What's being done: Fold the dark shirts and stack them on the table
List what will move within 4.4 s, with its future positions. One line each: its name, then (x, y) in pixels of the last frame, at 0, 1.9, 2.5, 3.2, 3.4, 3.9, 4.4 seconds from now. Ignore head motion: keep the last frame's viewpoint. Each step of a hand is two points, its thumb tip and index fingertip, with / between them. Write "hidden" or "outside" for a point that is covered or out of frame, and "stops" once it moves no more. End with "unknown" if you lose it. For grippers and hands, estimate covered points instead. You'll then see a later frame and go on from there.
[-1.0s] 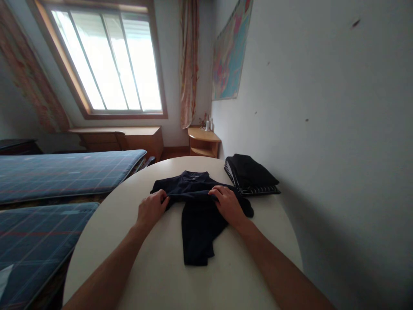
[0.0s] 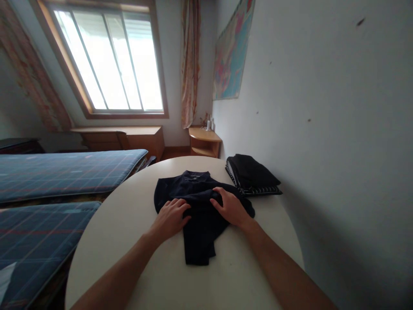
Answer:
dark navy button-up shirt: (201, 207) (202, 192) (197, 197) (189, 191) (187, 184) (190, 180) (191, 191)
left hand: (188, 215)/(192, 206) (157, 189)/(158, 185) (167, 194)/(164, 184) (173, 196)/(170, 184) (177, 199)/(175, 185) (185, 204)/(191, 199) (163, 191)/(167, 192)

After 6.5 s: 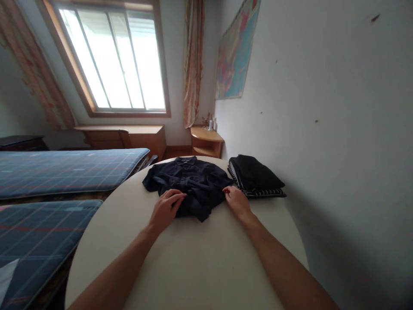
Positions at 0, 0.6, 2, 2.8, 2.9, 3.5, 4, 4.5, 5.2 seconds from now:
left hand: (182, 198)/(187, 196) (191, 213)/(196, 215) (192, 222)/(198, 225) (188, 209)/(191, 209) (186, 206)/(189, 206) (184, 206)/(189, 200) (181, 199)/(183, 198) (179, 197)/(181, 195) (191, 207)/(195, 204)
right hand: (226, 193)/(222, 193) (218, 199)/(216, 191) (222, 204)/(217, 202) (213, 217)/(210, 200) (209, 227)/(204, 203) (219, 190)/(217, 192) (219, 204)/(212, 200) (210, 209)/(206, 208) (217, 194)/(214, 193)

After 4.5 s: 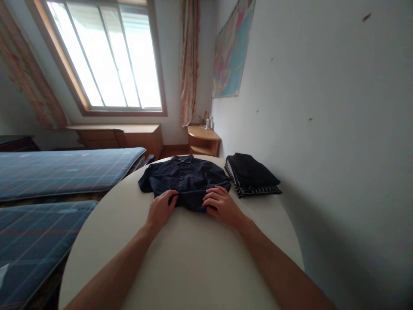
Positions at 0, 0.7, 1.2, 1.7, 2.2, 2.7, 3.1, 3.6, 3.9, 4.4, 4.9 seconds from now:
dark navy button-up shirt: (187, 183) (187, 183) (186, 184) (182, 199) (182, 204) stops
left hand: (176, 196)/(178, 194) (188, 205)/(192, 202) (164, 194)/(167, 196) (170, 198)/(166, 215) (182, 213)/(185, 200) (184, 207)/(185, 205) (185, 208)/(187, 200) (186, 208)/(188, 200) (186, 210)/(190, 208) (191, 216)/(194, 219) (188, 208)/(190, 201)
right hand: (207, 206)/(203, 206) (214, 191)/(211, 191) (201, 211)/(205, 210) (220, 187)/(219, 179) (218, 193)/(213, 192) (216, 194)/(214, 187) (218, 196)/(212, 193) (221, 197)/(222, 197) (222, 193)/(215, 191) (218, 193)/(216, 186) (218, 199)/(214, 193)

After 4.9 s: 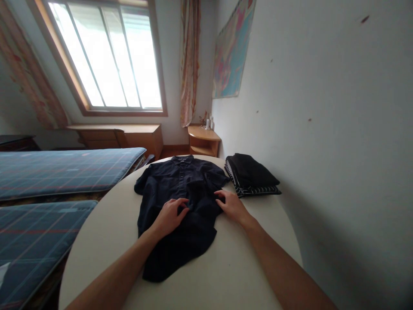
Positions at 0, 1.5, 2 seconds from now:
left hand: (187, 208)/(189, 201) (195, 219)/(200, 199) (191, 233)/(199, 241)
right hand: (217, 199)/(214, 194) (217, 198)/(216, 195) (225, 192)/(221, 186)

